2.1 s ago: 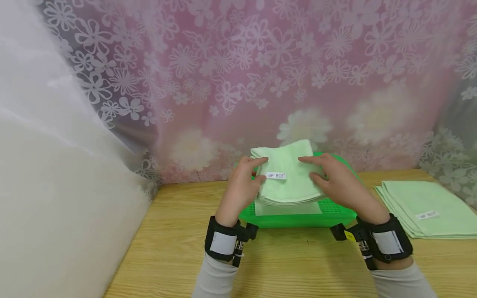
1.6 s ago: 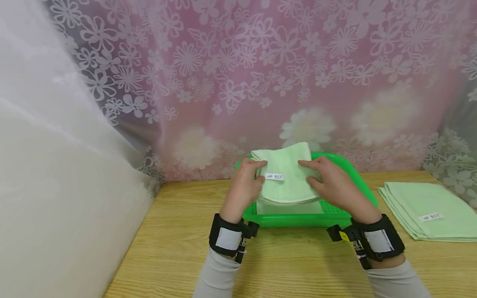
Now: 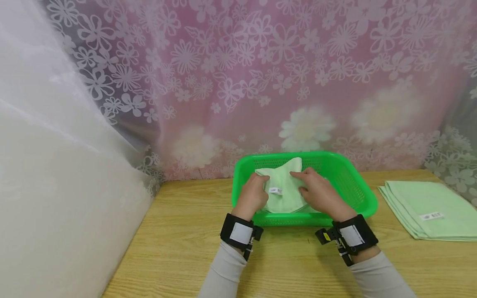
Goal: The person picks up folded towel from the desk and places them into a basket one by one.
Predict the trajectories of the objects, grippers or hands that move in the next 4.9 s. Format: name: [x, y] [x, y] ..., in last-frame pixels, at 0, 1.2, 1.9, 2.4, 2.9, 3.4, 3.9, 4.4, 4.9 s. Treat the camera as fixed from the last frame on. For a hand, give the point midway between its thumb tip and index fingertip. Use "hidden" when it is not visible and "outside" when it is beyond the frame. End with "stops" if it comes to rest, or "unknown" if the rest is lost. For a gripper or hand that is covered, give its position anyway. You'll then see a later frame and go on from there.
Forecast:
left hand: [268, 185] [265, 187] [260, 193] [263, 191] [262, 192] [263, 189] [275, 196] [280, 200] [279, 199]
right hand: [298, 180] [302, 185] [307, 187] [309, 187] [309, 194] [307, 190] [299, 198] [296, 203] [296, 203]

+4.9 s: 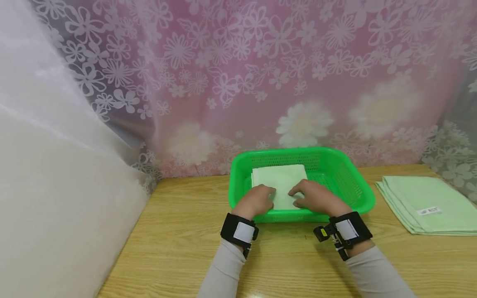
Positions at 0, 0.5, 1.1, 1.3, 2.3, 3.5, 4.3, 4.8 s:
left hand: [276, 197] [276, 196] [276, 196] [277, 197] [277, 196] [283, 187] [287, 189] [294, 191]
right hand: [294, 200] [293, 199] [293, 199] [293, 199] [293, 198] [294, 187] [411, 182] unknown

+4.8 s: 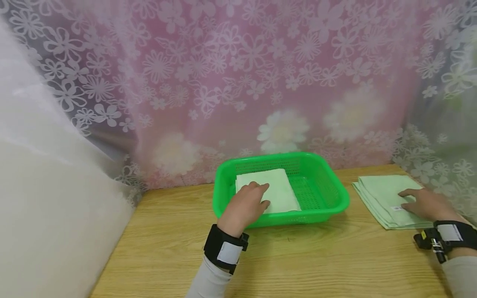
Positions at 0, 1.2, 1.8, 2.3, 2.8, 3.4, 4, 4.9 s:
folded light green towel: [394, 199] [400, 203] [400, 249] [351, 288] [278, 289] [283, 285] [283, 283] [283, 290]
left hand: [274, 194] [410, 248] unknown

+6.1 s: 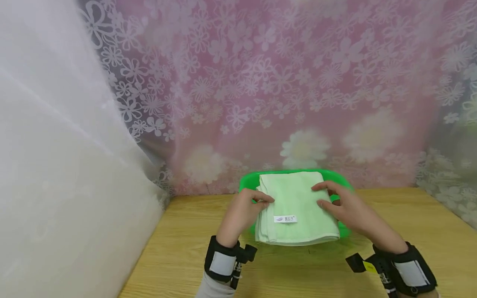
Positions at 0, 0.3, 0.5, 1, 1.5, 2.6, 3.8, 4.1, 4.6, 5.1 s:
folded light green towel: [295, 208] [292, 191] [290, 185] [289, 196] [287, 201] stops
left hand: [274, 203] [272, 186] [271, 180] [273, 188] [268, 199] [284, 207] stops
right hand: [315, 195] [311, 178] [311, 175] [305, 187] [303, 195] [295, 207] stops

